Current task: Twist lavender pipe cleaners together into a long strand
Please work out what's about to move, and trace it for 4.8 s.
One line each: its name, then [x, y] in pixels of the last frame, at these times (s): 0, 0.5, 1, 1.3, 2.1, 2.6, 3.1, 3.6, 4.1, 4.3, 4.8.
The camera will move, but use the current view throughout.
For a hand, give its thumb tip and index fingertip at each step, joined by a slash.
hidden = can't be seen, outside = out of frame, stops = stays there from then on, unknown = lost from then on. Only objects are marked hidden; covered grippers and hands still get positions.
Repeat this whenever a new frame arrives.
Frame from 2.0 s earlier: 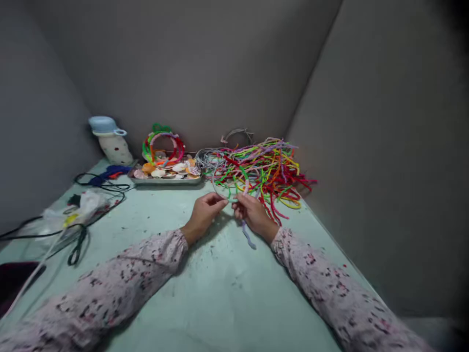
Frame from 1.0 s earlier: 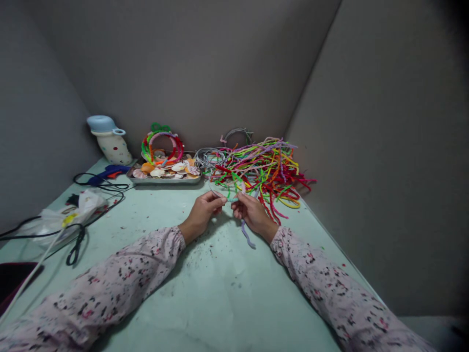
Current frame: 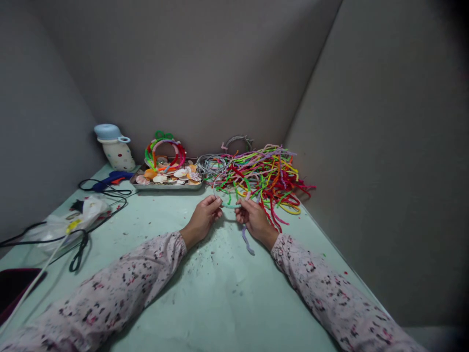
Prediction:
right hand: [240, 199]/[238, 203] [249, 193]/[242, 201] [244, 197]/[242, 202] [244, 197]/[242, 202] [246, 195]/[242, 201] [252, 193]/[245, 199] stops

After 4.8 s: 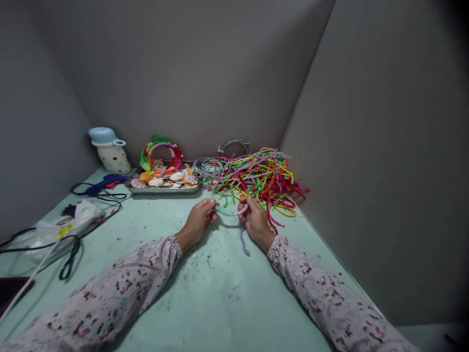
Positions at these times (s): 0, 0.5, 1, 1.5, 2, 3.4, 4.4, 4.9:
thin headband wrapped in mint and pink: [229, 214] [227, 213] [228, 212] [228, 212] [230, 214] [231, 222] stops
long lavender pipe cleaner: hidden hidden hidden hidden hidden hidden [281, 151] [272, 139]
right hand: [248, 195]/[242, 201] [241, 199]/[238, 203] [243, 198]/[240, 202] [243, 198]/[240, 202] [244, 197]/[241, 200] [239, 201]/[243, 208] [266, 158]/[265, 154] [275, 150]/[272, 142]

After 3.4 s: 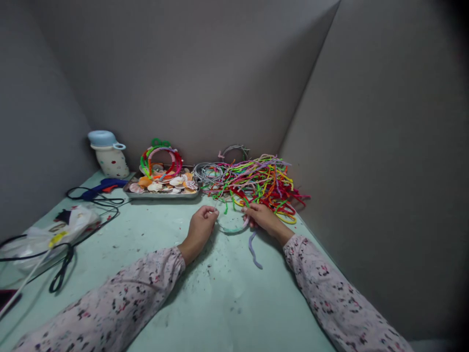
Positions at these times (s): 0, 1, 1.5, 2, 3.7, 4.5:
long lavender pipe cleaner: hidden [283, 159] [275, 147] [273, 156] [245, 151] [244, 153]
left hand: [219, 210]/[216, 212] [219, 212]/[216, 212] [220, 212]/[217, 212] [219, 208]/[216, 205] [255, 173]/[253, 172] [248, 170]/[248, 170]
right hand: [242, 209]/[246, 216] [268, 165]/[268, 161] [278, 158]/[275, 150] [264, 170]/[258, 160] [273, 174]/[271, 169] [264, 181]/[259, 179]

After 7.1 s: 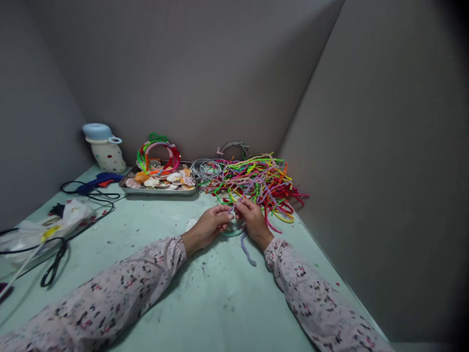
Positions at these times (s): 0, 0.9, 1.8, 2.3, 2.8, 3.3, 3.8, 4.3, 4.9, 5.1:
long lavender pipe cleaner: [249, 188] [252, 186] [256, 181] [258, 175] [259, 183] [254, 183] [257, 186] [259, 184] [256, 186] [252, 186]
left hand: [235, 216]/[234, 210] [235, 217]/[232, 219] [236, 218]/[233, 222] [235, 218]/[232, 222] [234, 217]/[232, 221] [236, 216]/[232, 220] [234, 213]/[233, 219] [236, 217]/[232, 221] [235, 219]/[233, 223] [237, 218]/[234, 227]

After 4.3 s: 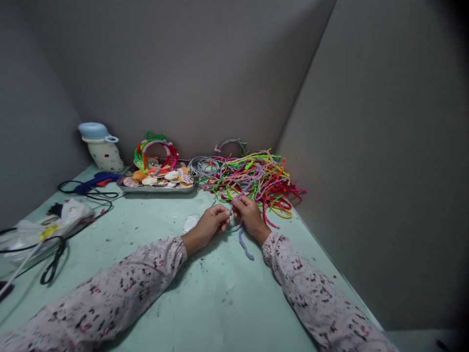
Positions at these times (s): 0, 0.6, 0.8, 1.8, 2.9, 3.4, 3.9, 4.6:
long lavender pipe cleaner: [254, 180] [252, 182] [248, 182] [251, 184] [253, 187] [265, 188] [260, 193] [262, 198]
left hand: [233, 212]/[229, 216] [231, 214]/[230, 218] [234, 213]/[231, 222] [234, 218]/[232, 227] [234, 212]/[237, 224] [235, 217]/[240, 223] [234, 217]/[240, 224] [237, 221]/[242, 228]
right hand: [234, 199]/[234, 207] [239, 195]/[240, 203] [239, 195]/[239, 204] [244, 190]/[243, 195] [252, 186]/[249, 189] [261, 183]/[256, 187] [264, 179]/[260, 185] [282, 174]/[279, 178]

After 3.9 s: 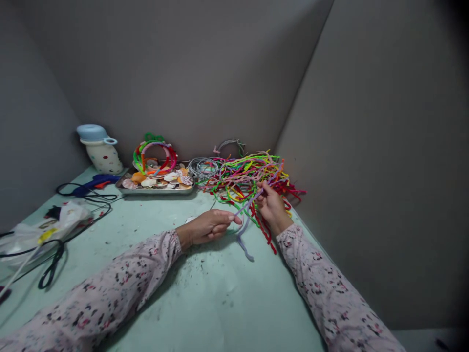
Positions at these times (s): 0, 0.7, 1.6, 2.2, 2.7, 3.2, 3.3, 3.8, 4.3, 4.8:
long lavender pipe cleaner: [259, 193] [262, 197] [266, 205] [263, 212] [260, 213] [223, 247] [214, 255] [189, 252] stops
left hand: [233, 217]/[240, 224] [236, 221]/[241, 227] [237, 231]/[241, 238] [236, 251]/[241, 262] [230, 256]/[234, 267] [232, 227]/[246, 241] [232, 216]/[243, 227] [232, 212]/[234, 216] stops
right hand: [263, 179]/[259, 184] [281, 173]/[278, 177] [301, 169]/[300, 173] [296, 171]/[300, 175] [294, 172]/[296, 177] unknown

